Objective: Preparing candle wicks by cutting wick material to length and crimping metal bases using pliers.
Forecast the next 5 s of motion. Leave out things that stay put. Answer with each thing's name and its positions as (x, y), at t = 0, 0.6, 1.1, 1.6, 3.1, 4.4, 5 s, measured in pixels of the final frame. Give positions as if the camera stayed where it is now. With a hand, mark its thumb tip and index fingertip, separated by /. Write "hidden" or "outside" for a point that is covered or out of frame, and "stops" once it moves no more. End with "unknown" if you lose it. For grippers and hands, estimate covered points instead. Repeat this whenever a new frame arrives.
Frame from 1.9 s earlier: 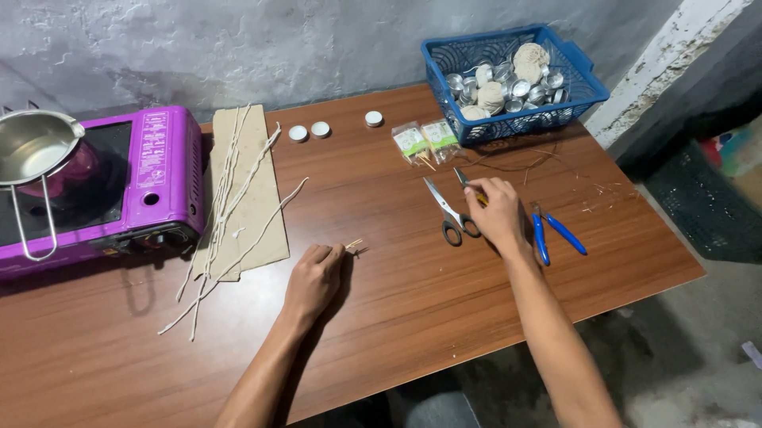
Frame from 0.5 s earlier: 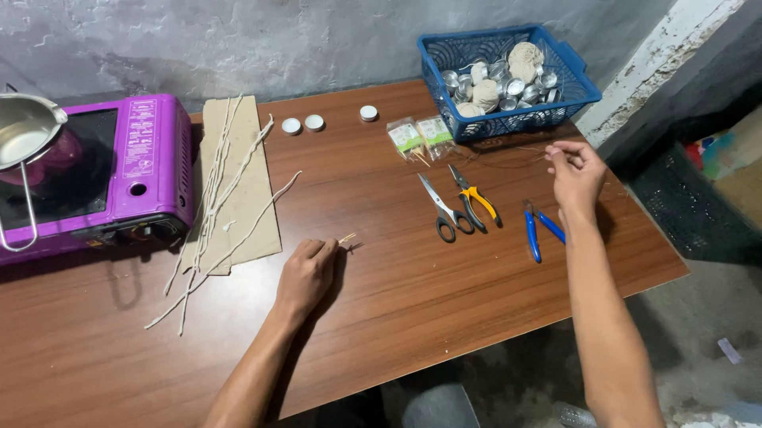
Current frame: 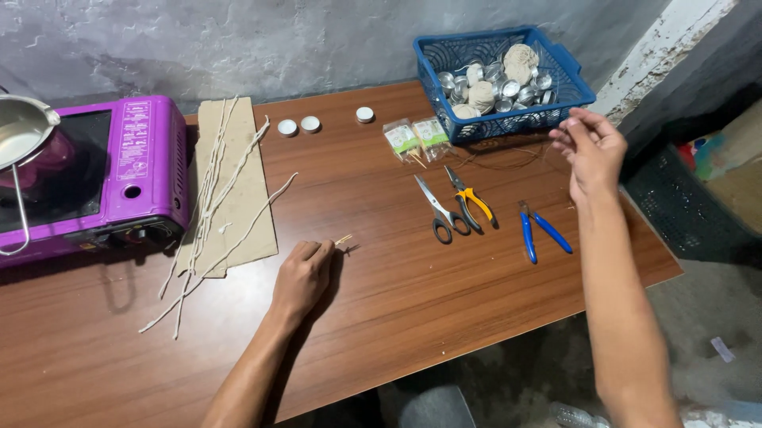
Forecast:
small wooden toothpick bundle: (342, 240) (345, 246) (351, 244) (352, 250) stops
short piece of thin copper wire: (544, 152) (429, 248) (384, 290) (377, 295) (376, 298) (383, 297) (393, 290)
left hand: (336, 250)/(328, 261) (335, 258)/(340, 260) (341, 258)/(341, 258) (341, 260)/(345, 260) (344, 265)/(350, 262) stops
right hand: (568, 121)/(570, 113) (429, 209)/(429, 191) (365, 251)/(365, 235) (361, 256)/(358, 244) (361, 260)/(359, 249) stops

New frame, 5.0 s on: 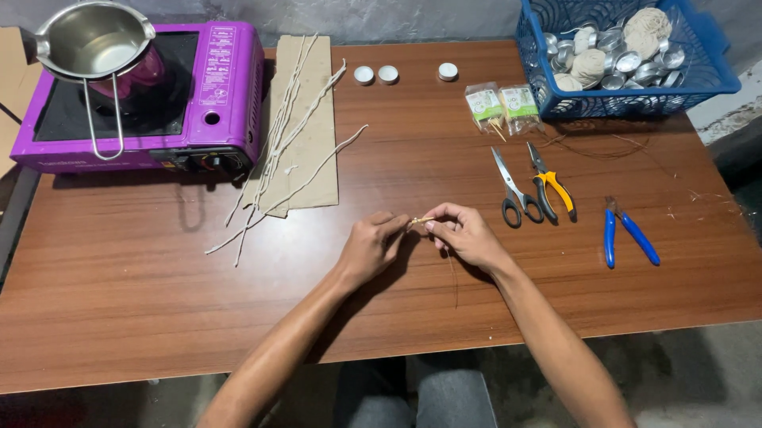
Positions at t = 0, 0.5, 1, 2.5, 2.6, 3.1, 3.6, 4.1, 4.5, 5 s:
small wooden toothpick bundle: (419, 221) (418, 224) (418, 230) (421, 239) (421, 240) (420, 237) (415, 232) (415, 230) (417, 233) (418, 238)
left hand: (403, 232)/(415, 225) (406, 233)/(415, 231) (406, 233)/(415, 231) (409, 247)/(414, 249) (410, 247)/(415, 249) (408, 247)/(413, 249) (410, 235)/(414, 233) (408, 234)/(414, 241) (409, 234)/(416, 230) (412, 239)/(420, 233)
right hand: (428, 225)/(425, 219) (430, 226)/(424, 222) (428, 231)/(421, 229) (429, 244)/(430, 237) (431, 243)/(432, 235) (428, 237)/(432, 228) (423, 229)/(426, 227) (424, 228)/(424, 225) (424, 230)/(422, 224) (427, 237)/(425, 232)

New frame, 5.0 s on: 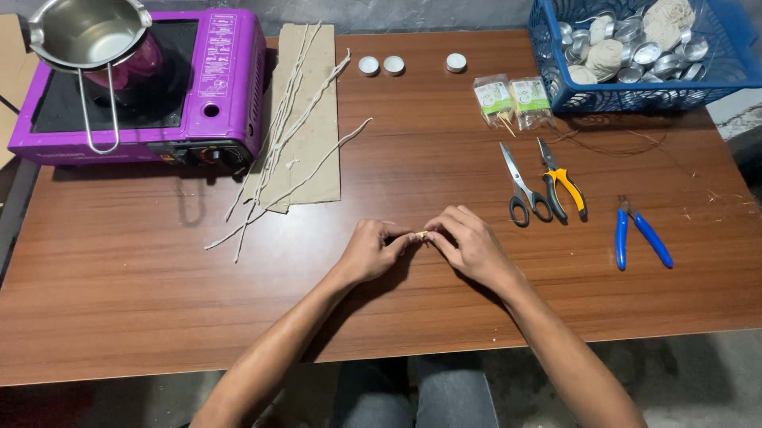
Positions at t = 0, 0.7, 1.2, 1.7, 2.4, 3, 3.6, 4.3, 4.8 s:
small wooden toothpick bundle: (420, 235) (420, 236) (421, 230) (418, 227) (417, 226) (412, 218) (422, 230) (425, 225) (425, 222)
short piece of thin copper wire: hidden hidden hidden hidden hidden (460, 289) (469, 278) (465, 268) (471, 274)
left hand: (415, 237)/(422, 230) (414, 237)/(422, 233) (417, 236)/(422, 231) (410, 230)/(415, 224) (409, 232)/(415, 228) (402, 223)/(407, 222) (407, 234)/(414, 233) (411, 239)/(413, 233) (402, 234)/(402, 232)

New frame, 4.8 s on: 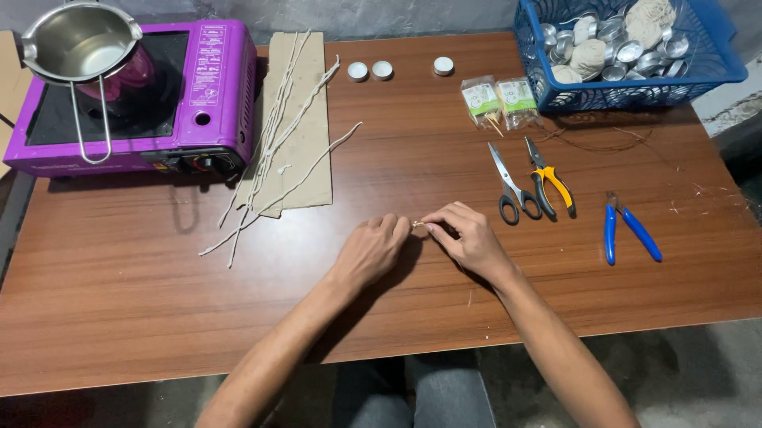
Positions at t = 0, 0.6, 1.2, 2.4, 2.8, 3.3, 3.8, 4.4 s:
short piece of thin copper wire: (464, 273) (458, 265) (457, 265) (460, 255) (459, 253) (458, 253) (449, 246) (442, 247)
blue-handled wire cutters: (621, 224) (621, 224) (621, 224) (621, 224) (621, 223) (619, 223) (462, 241) (451, 238)
right hand: (425, 224)/(421, 222) (429, 236)/(424, 224) (429, 233)/(427, 227) (551, 207)/(562, 203) (601, 233)/(626, 231) (615, 240)/(624, 235) (452, 251)/(472, 249) (442, 245)/(463, 245)

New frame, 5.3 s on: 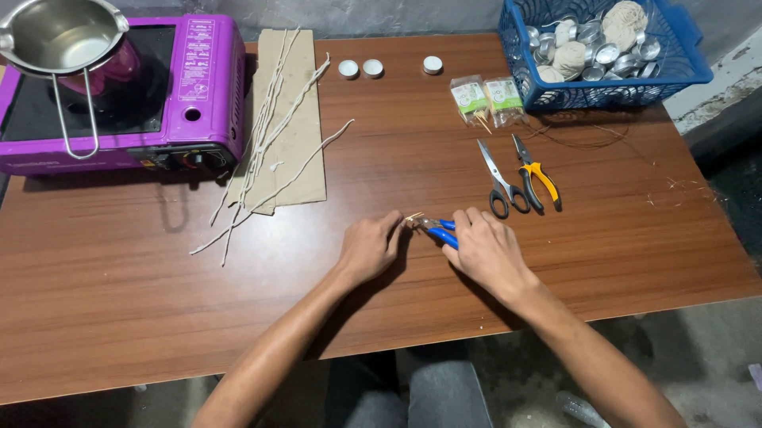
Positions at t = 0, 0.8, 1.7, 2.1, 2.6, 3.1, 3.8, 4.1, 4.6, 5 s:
short piece of thin copper wire: hidden (477, 239) (477, 239) (477, 239) (475, 232) (570, 163) (566, 154) stops
blue-handled wire cutters: (442, 229) (473, 210) (584, 217) stops
right hand: (441, 240)/(460, 227) (480, 218)/(487, 209) (568, 225)/(591, 207) (544, 235)/(562, 229) (486, 258)/(497, 263) (581, 193)/(586, 197) (421, 218)/(414, 211) (417, 222)/(415, 217) stops

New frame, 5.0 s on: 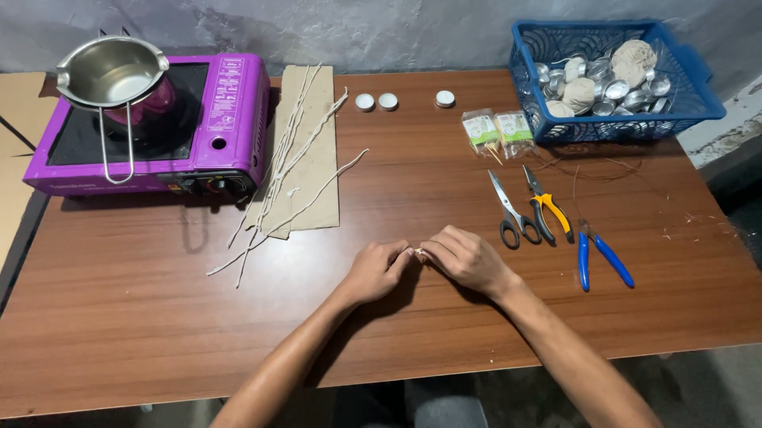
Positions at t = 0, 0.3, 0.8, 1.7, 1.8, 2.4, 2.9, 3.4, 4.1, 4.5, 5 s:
yellow and black needle-nose pliers: (543, 201) (543, 201) (543, 201) (543, 201) (543, 201) (543, 201) (543, 201) (543, 201) (545, 203) (553, 200) (523, 238)
left hand: (411, 252)/(402, 264) (412, 251)/(403, 263) (411, 253)/(401, 264) (408, 261)/(409, 248) (408, 261)/(410, 249) (413, 265)/(417, 259) (408, 269)/(418, 256) (412, 266)/(421, 250) (410, 267)/(421, 256) (409, 268)/(421, 260) (407, 273)/(415, 267)
right hand: (424, 250)/(425, 248) (425, 249)/(426, 245) (429, 254)/(428, 246) (431, 251)/(430, 249) (432, 252)/(429, 249) (433, 250)/(431, 248) (434, 252)/(432, 249) (435, 250)/(433, 245) (535, 219)/(555, 223) (553, 211)/(561, 213) (533, 232)/(538, 263)

